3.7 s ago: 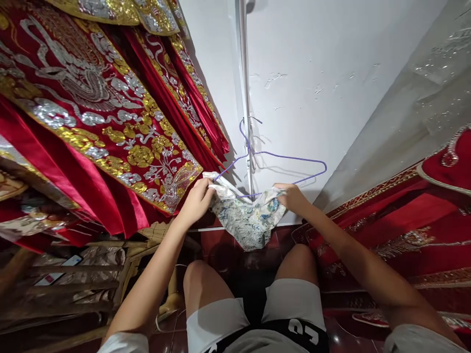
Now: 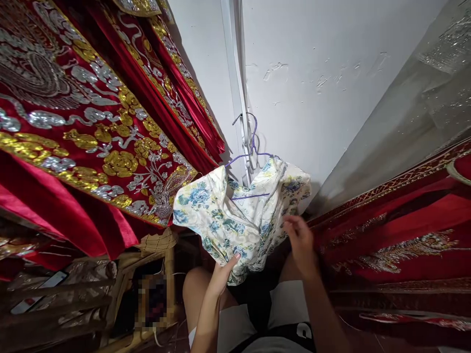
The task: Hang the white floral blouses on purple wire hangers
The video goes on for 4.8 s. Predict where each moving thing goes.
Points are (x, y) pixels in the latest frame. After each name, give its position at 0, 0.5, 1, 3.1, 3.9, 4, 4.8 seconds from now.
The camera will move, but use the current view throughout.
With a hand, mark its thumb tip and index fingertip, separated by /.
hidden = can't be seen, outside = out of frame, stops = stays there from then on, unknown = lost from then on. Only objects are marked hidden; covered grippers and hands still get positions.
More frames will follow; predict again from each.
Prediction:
white floral blouse: (241, 220) (240, 214) (259, 207) (263, 229) (242, 237) (242, 230) (288, 231)
left hand: (239, 253)/(235, 239) (242, 246)/(228, 238) (260, 238)/(261, 241) (287, 258)/(293, 264) (209, 251)/(197, 261) (204, 248)/(191, 262) (283, 250)/(280, 240)
right hand: (286, 221)/(284, 219) (256, 235)/(258, 250) (262, 174)/(263, 188) unknown

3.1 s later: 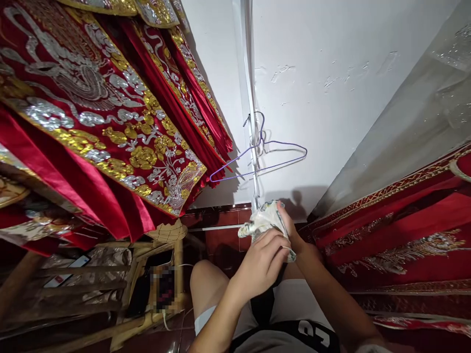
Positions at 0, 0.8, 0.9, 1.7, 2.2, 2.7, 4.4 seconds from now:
white floral blouse: (266, 224) (247, 231) (246, 225) (292, 229) (286, 238) (252, 220) (274, 211)
left hand: (289, 251)/(294, 258) (215, 244)/(204, 251) (211, 240)/(198, 252) (286, 247)/(284, 238) (278, 241)/(277, 236) (213, 174)/(221, 173) (221, 169)/(221, 172)

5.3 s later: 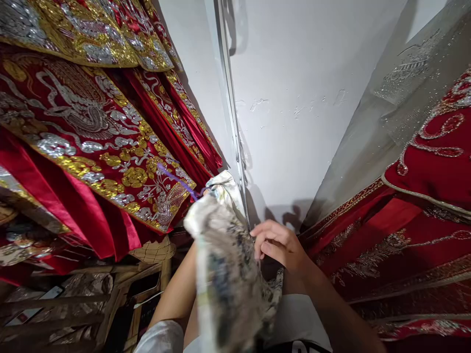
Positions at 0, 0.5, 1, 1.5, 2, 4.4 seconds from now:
white floral blouse: hidden hidden (232, 222) (227, 223) (229, 222) (249, 236)
right hand: (260, 245)/(250, 238) (292, 258)/(285, 260) (249, 239)/(251, 249) (243, 230)/(245, 242) (247, 243)/(253, 254) unknown

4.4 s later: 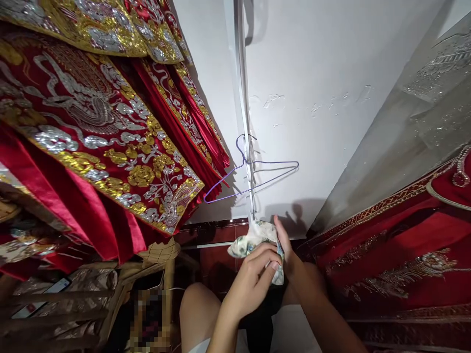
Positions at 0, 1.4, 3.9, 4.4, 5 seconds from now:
white floral blouse: (261, 245) (254, 229) (245, 220) (247, 223) (239, 220)
purple wire hanger: (250, 176) (250, 176) (255, 176) (256, 187) (256, 187)
left hand: (279, 263)/(285, 274) (214, 217)/(210, 221) (226, 242)/(226, 234) (249, 263)/(241, 246) (244, 261)/(222, 252)

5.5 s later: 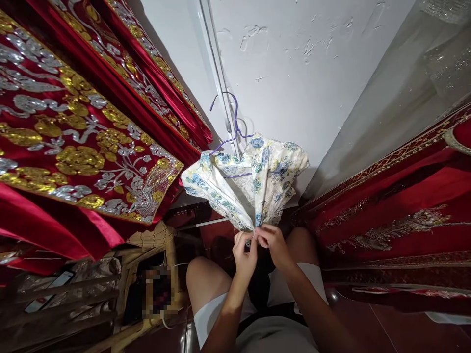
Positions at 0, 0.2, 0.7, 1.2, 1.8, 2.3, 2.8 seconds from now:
white floral blouse: (244, 186) (249, 192) (241, 193) (243, 196) (250, 208) (255, 232) (238, 239)
left hand: (253, 237)/(255, 240) (256, 237)/(258, 242) (245, 218)/(245, 211) (201, 163)/(206, 166) (203, 216)/(206, 215) (252, 228)/(250, 210) (235, 242)/(240, 243)
right hand: (254, 228)/(259, 239) (257, 201)/(263, 214) (241, 164)/(246, 178) (243, 180)/(252, 190) (264, 224)/(273, 233) (262, 205)/(249, 222) (239, 220)/(226, 216)

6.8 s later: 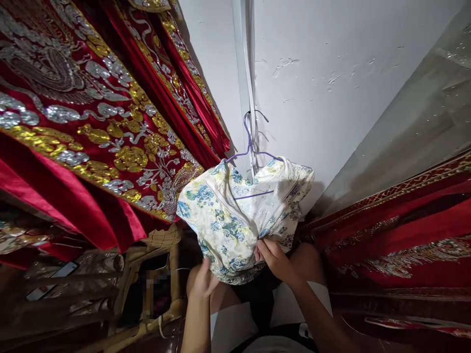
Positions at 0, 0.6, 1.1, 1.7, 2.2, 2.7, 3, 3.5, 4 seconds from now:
white floral blouse: (243, 218) (239, 213) (264, 197) (257, 203) (257, 206) (244, 200) (260, 214) (256, 260) (249, 234)
left hand: (231, 255)/(236, 246) (226, 240)/(220, 235) (259, 235)/(262, 239) (263, 242)/(262, 251) (250, 187)/(252, 178) unknown
right hand: (256, 241)/(257, 258) (261, 233)/(265, 242) (261, 229)/(261, 237) (265, 181)/(262, 190) (264, 183)/(258, 193) (263, 218)/(263, 227) (278, 223)/(277, 233) (262, 212)/(248, 238) (266, 184)/(256, 176)

